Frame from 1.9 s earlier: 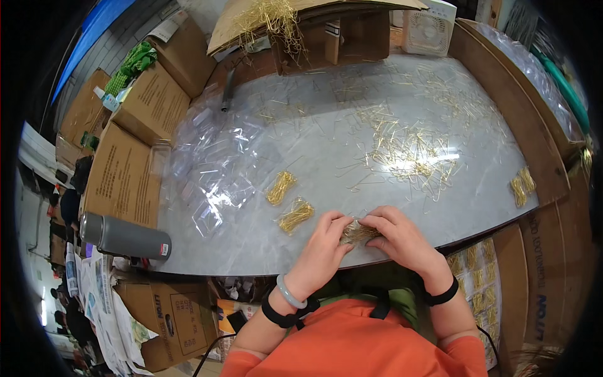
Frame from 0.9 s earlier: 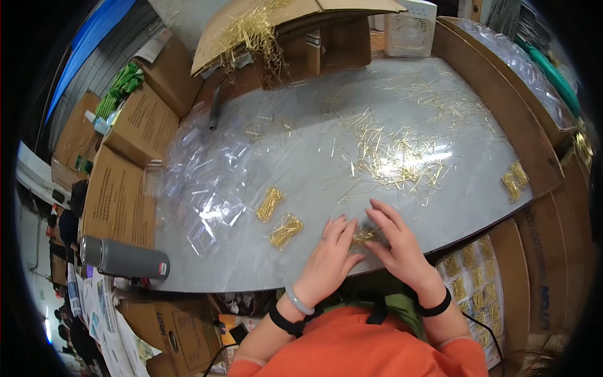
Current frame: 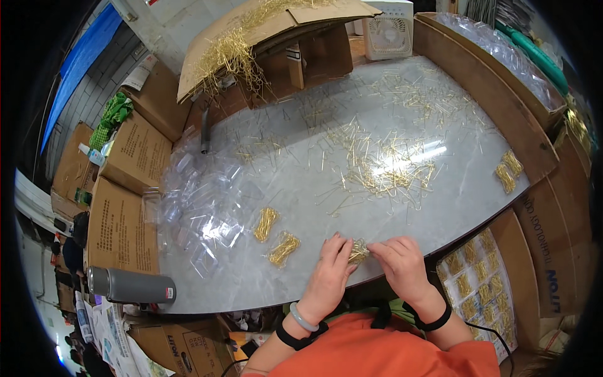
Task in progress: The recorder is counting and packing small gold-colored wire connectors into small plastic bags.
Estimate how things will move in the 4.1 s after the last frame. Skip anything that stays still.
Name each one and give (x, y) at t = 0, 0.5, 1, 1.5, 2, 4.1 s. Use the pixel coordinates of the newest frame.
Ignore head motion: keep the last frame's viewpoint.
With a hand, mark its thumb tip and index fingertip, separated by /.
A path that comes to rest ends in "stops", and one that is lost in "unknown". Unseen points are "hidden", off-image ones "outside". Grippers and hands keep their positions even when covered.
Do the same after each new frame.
bunch of gold wire connectors: (357, 252) (357, 252) (356, 252) (346, 257) (337, 261) (328, 291)
clear plastic box of gold connectors: (284, 249) (284, 249) (284, 249) (284, 249) (284, 249) (338, 312)
left hand: (352, 266)/(351, 241) (350, 266)/(349, 242) (348, 264)/(349, 240) (346, 263)/(340, 231) (346, 281)/(322, 254) (320, 309)/(326, 310)
right hand: (380, 256)/(372, 246) (363, 272)/(364, 234) (369, 258)/(360, 236) (361, 263)/(346, 240) (353, 269)/(345, 248) (350, 292)/(335, 278)

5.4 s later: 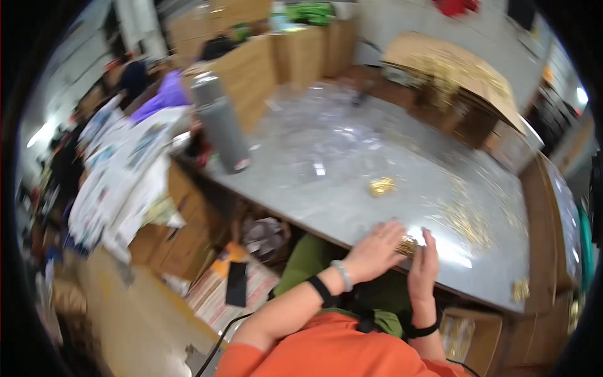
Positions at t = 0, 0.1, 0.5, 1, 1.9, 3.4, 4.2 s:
clear plastic box of gold connectors: (407, 246) (413, 247) (409, 246) (415, 244) (410, 222) (415, 194) (415, 194)
bunch of gold wire connectors: hidden hidden hidden hidden hidden (421, 243) (407, 256)
left hand: (400, 257)/(403, 230) (404, 260)/(407, 234) (396, 267)/(403, 242) (392, 262)/(400, 241) (382, 244)/(385, 213) (393, 268)/(400, 234) (396, 266)/(414, 237)
right hand: (420, 249)/(424, 231) (423, 259)/(430, 240) (403, 270)/(415, 246) (438, 252)/(455, 237) (415, 255)/(428, 237) (420, 268)/(436, 250) (399, 270)/(422, 236)

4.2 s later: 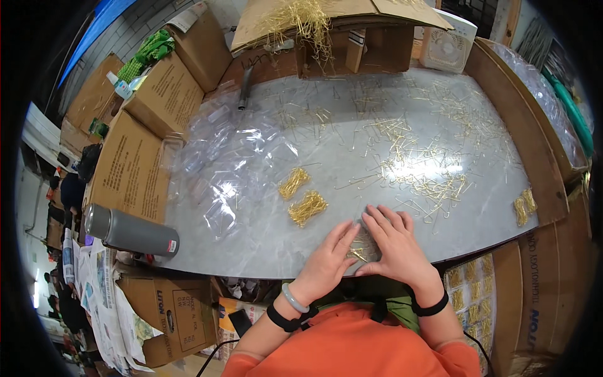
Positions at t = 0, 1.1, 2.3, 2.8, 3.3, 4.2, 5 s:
left hand: (355, 262)/(357, 226) (343, 267)/(330, 239) (362, 250)/(355, 229) (355, 262)/(352, 226) (355, 253)/(359, 230) (355, 263)/(356, 235) (350, 259)/(350, 234)
right hand: (359, 267)/(365, 219) (366, 254)/(367, 238) (372, 253)/(373, 230) (371, 255)/(370, 229) (366, 257)/(362, 228) (369, 258)/(365, 230) (367, 258)/(361, 241)

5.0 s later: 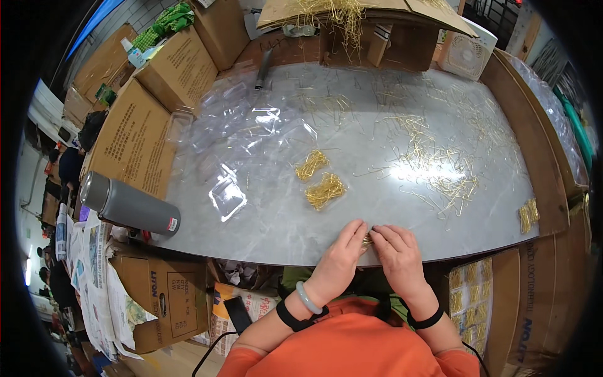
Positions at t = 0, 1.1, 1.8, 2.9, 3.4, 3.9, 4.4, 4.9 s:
clear plastic box of gold connectors: (325, 191) (325, 191) (332, 198) (358, 288) (357, 284) (355, 260) (361, 246) (370, 243)
bunch of gold wire connectors: (367, 239) (371, 236) (372, 235) (367, 243) (354, 281) hidden hidden hidden
left hand: (361, 249)/(365, 224) (296, 171)/(294, 180) (308, 197)/(308, 200) (338, 275)/(340, 280) (340, 268)/(349, 270) (337, 244)/(337, 243) (351, 247)/(346, 228) (363, 256)/(359, 226)
right hand: (379, 250)/(375, 232) (386, 242)/(384, 234) (389, 241)/(384, 227) (386, 248)/(379, 235) (372, 289)/(365, 281) (364, 269)/(360, 259) (371, 249)/(369, 235) (374, 260)/(388, 229)

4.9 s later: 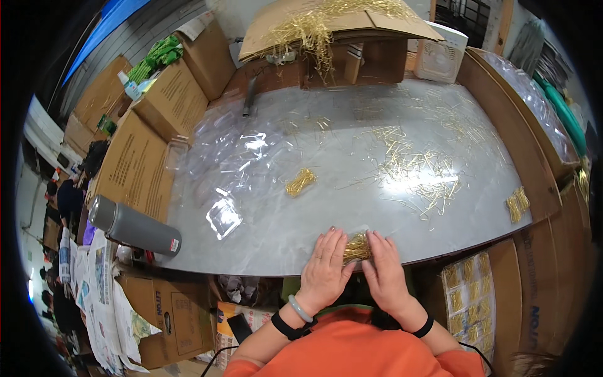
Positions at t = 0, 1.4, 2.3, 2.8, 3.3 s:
clear plastic box of gold connectors: (355, 249) (344, 254) (345, 255) (346, 257) (353, 257)
left hand: (352, 263)/(345, 234) (349, 279)/(324, 231) (346, 277)/(329, 230) (348, 275)/(330, 228) (358, 278)/(344, 238)
right hand: (363, 265)/(371, 235) (343, 265)/(349, 241) (341, 261)/(347, 246) (350, 245)/(356, 237) (354, 235)/(354, 223)

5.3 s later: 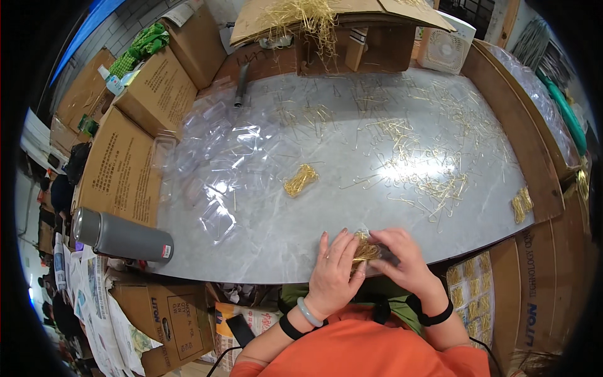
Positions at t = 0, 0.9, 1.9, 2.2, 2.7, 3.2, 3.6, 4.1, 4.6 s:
clear plastic box of gold connectors: (366, 250) (358, 252) (358, 251) (358, 249) (349, 259) (369, 241) (370, 237) (365, 240) (371, 240)
left hand: (362, 265)/(356, 238) (357, 266)/(348, 234) (359, 268)/(350, 234) (358, 265)/(353, 237) (350, 265)/(348, 237) (335, 258)/(331, 224) (361, 260)/(352, 228) (359, 253)/(360, 223) (356, 251)/(361, 225)
right hand: (370, 263)/(370, 235) (355, 264)/(362, 233) (362, 266)/(366, 261) (373, 250)/(373, 242) (346, 282)/(355, 240) (358, 255)/(369, 225) (364, 266)/(383, 215) (371, 251)/(369, 226) (367, 249)/(371, 223)

